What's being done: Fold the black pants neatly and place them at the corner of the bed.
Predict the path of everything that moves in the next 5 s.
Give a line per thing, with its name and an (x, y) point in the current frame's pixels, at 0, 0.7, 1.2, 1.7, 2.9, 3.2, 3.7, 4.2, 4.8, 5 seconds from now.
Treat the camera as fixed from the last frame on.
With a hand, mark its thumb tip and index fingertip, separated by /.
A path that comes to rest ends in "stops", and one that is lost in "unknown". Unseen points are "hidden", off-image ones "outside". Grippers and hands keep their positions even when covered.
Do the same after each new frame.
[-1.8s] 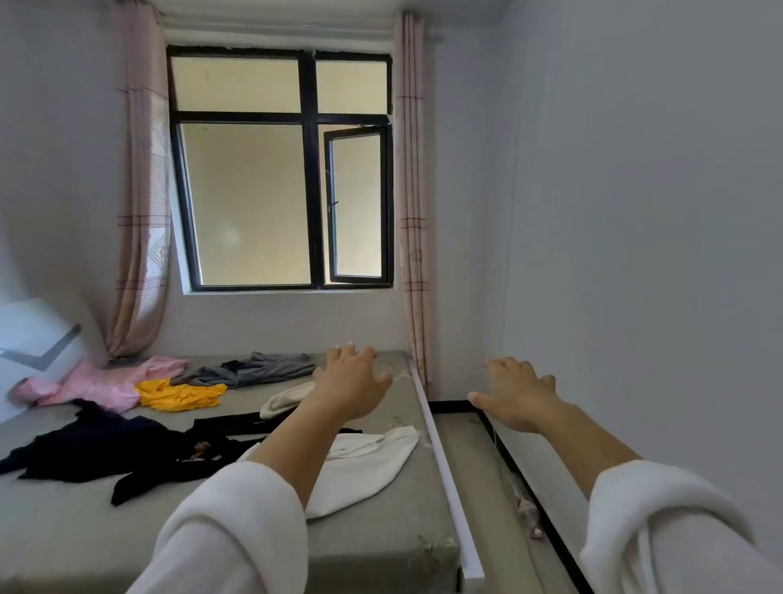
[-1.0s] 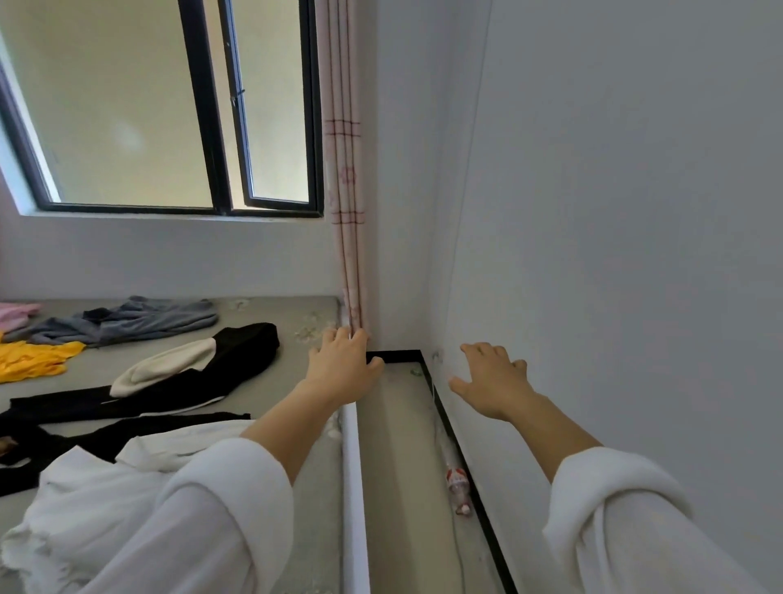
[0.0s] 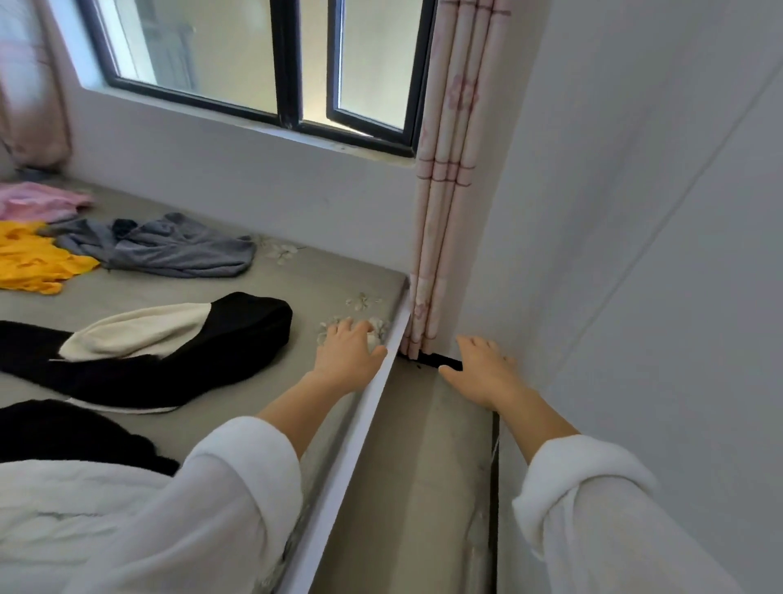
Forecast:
black hoodie with cream hood: (165, 358) (165, 358) (165, 358) (165, 358) (262, 353) (267, 296) (257, 274) (197, 183) (258, 320) (264, 333)
left hand: (379, 344)/(368, 324) (278, 298)/(261, 296) (248, 320)/(231, 326) (186, 357)/(168, 345) (224, 343)/(221, 345) (217, 261)/(218, 255) (196, 223)/(177, 223) (89, 149)/(79, 142) (266, 377)/(263, 363) (288, 403)/(283, 392)
right hand: (442, 362)/(455, 337) (329, 288)/(329, 275) (292, 294)/(288, 287) (243, 297)/(238, 289) (285, 280)/(293, 279) (290, 222)/(302, 227) (289, 172)/(291, 168) (271, 120)/(263, 122) (341, 276)/(329, 276) (362, 292)/(350, 295)

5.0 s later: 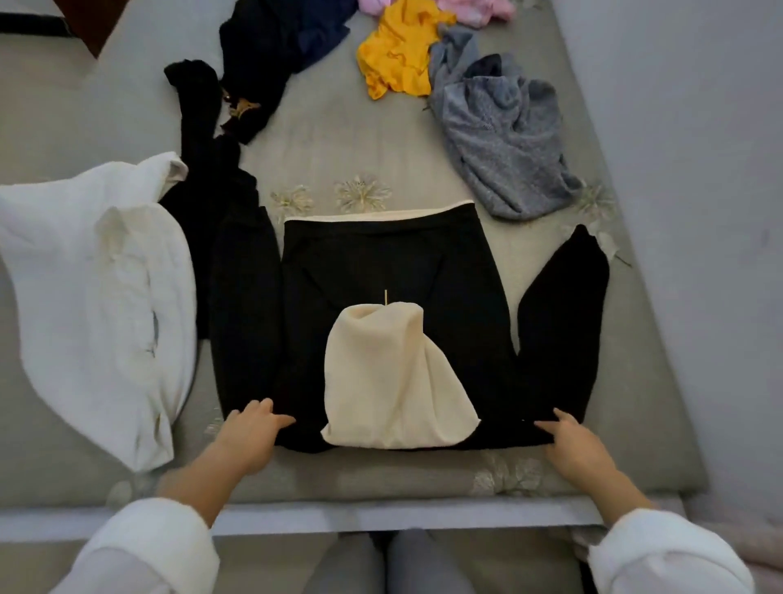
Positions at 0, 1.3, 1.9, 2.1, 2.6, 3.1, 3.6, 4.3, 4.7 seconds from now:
black hoodie with cream hood: (394, 321) (387, 313) (392, 292) (394, 293) (391, 309) (396, 311) (418, 308) (415, 308) (405, 309)
left hand: (261, 433)/(296, 408) (303, 257)/(270, 257) (323, 223)/(309, 212) (361, 255)/(345, 231) (425, 360)/(418, 326) (465, 374)/(443, 335) (505, 397)/(489, 363) (517, 442)/(507, 412) (465, 403)/(476, 390)
right hand: (550, 444)/(535, 417) (455, 259)/(482, 243) (472, 237)/(491, 233) (444, 273)/(458, 252) (467, 357)/(468, 337) (575, 333)/(602, 338) (646, 366)/(645, 361) (460, 332)/(460, 300) (477, 366)/(477, 330)

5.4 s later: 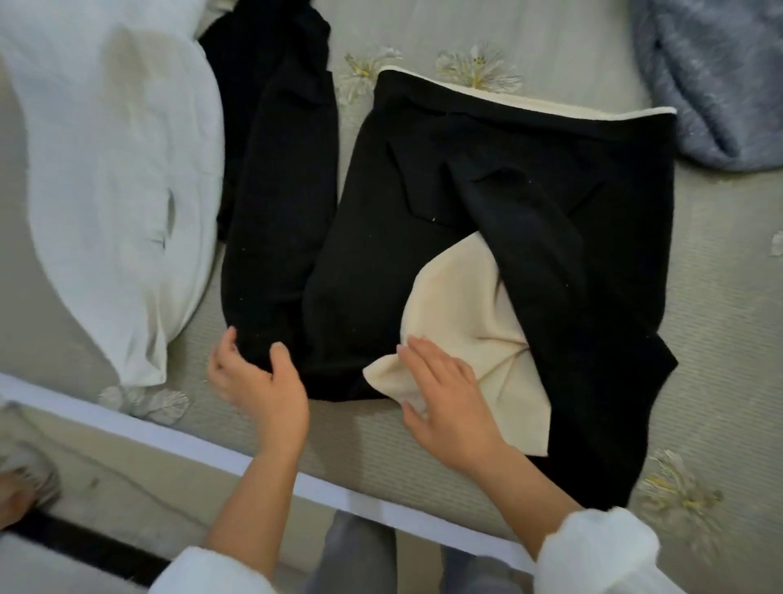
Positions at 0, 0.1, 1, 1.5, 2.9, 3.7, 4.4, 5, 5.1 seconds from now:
black hoodie with cream hood: (489, 269) (485, 268) (468, 278) (457, 267) (478, 276) (491, 278) (486, 282) (489, 330) (473, 389)
left hand: (278, 342)/(231, 329) (254, 329)/(216, 340) (252, 255)/(255, 264) (115, 326)/(122, 322) (360, 318)/(347, 271) (391, 346)/(383, 306) (388, 417)/(447, 372) (405, 449)/(423, 460) (380, 507)/(406, 509)
right hand: (402, 402)/(397, 344) (383, 404)/(374, 347) (341, 370)/(358, 311) (330, 379)/(352, 307) (516, 313)/(522, 306) (492, 331)/(499, 289) (516, 460)/(522, 394) (589, 499)/(535, 477) (602, 573)/(562, 566)

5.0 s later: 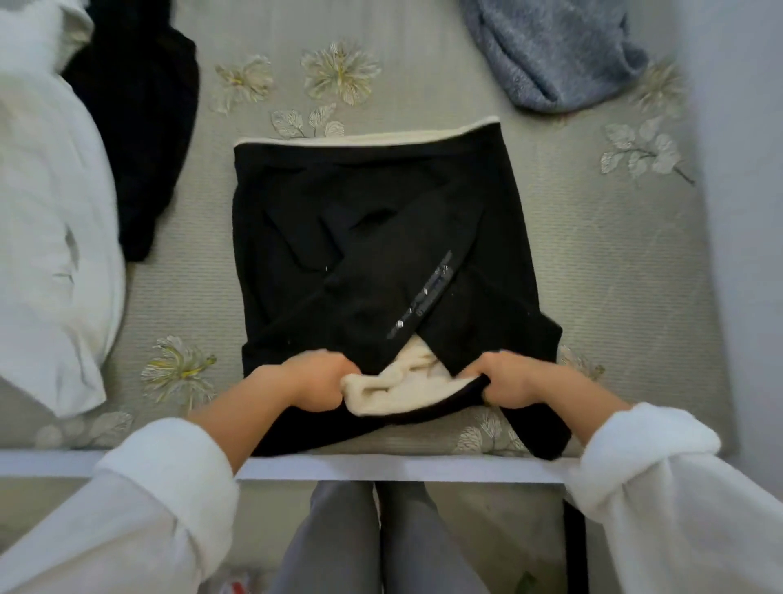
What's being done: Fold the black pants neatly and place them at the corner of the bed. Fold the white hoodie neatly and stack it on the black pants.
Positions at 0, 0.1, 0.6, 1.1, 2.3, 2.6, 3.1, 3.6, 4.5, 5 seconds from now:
black hoodie with cream hood: (391, 282) (389, 333) (384, 312) (381, 268) (374, 264) (378, 267) (378, 280) (417, 334) outside (713, 297)
left hand: (335, 393)/(354, 400) (320, 444)/(348, 443) (277, 306)/(284, 308) (311, 249)/(307, 227) (328, 266)/(310, 233) (322, 266)/(305, 233) (258, 304)/(246, 306) (310, 303)/(308, 280) (775, 149)/outside (626, 369)/(660, 303)
right hand: (490, 391)/(451, 389) (506, 441)/(479, 448) (485, 288)/(468, 278) (439, 245)/(446, 222) (410, 257)/(412, 224) (438, 241)/(438, 212) (489, 278)/(504, 279) (530, 364)/(535, 361) (745, 427)/(733, 421) (653, 391)/(694, 376)

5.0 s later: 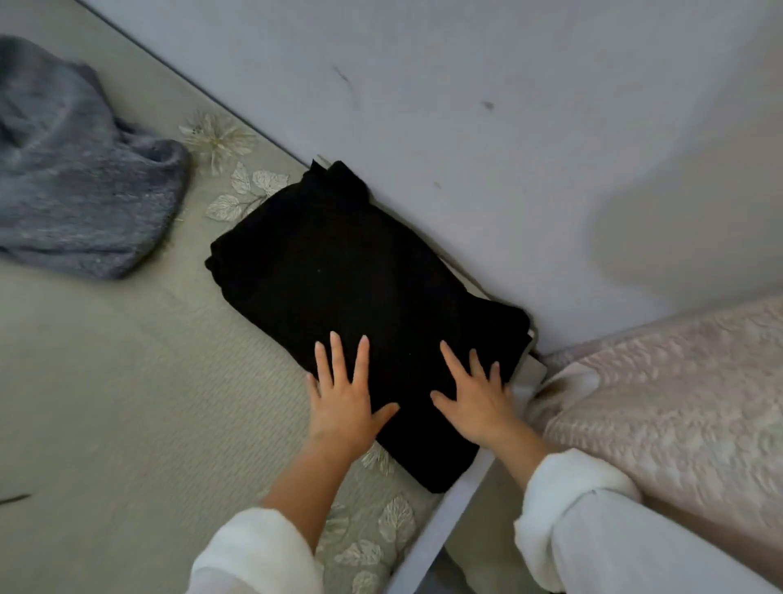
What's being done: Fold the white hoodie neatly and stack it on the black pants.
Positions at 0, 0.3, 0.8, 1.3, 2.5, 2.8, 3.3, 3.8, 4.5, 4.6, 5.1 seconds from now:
black hoodie with cream hood: (367, 312) (355, 317) (232, 462) stops
left hand: (398, 398)/(357, 335) (386, 390)/(360, 333) outside outside outside outside outside outside outside outside outside
right hand: (432, 388)/(446, 339) (429, 389)/(445, 342) (246, 589)/(249, 524) outside outside outside outside outside outside outside unknown

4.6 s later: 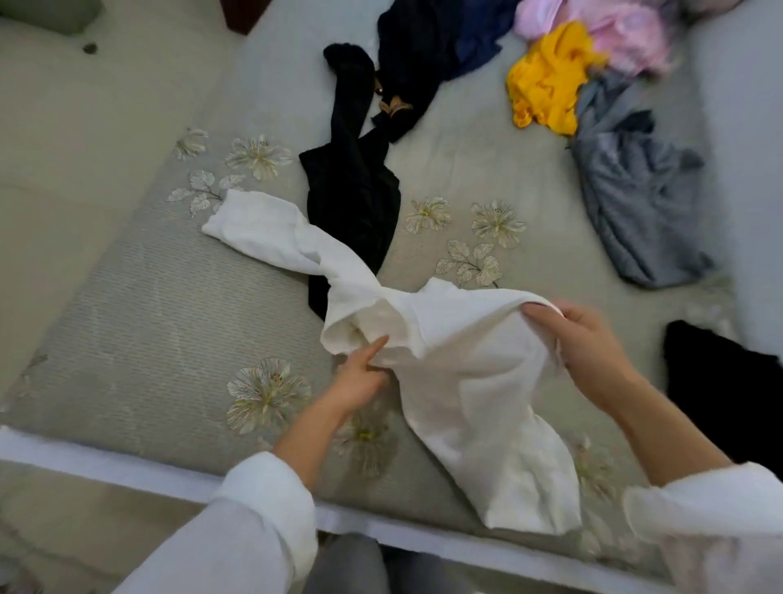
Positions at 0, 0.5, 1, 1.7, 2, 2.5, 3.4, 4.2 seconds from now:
white sweatshirt: (447, 361) (540, 358) (539, 325) (544, 261) (525, 284) (507, 290) (579, 183) (515, 296)
left hand: (388, 379)/(388, 336) (405, 326)/(399, 319) (499, 143)/(492, 172) unknown
right hand: (519, 307)/(508, 322) outside outside outside outside outside unknown

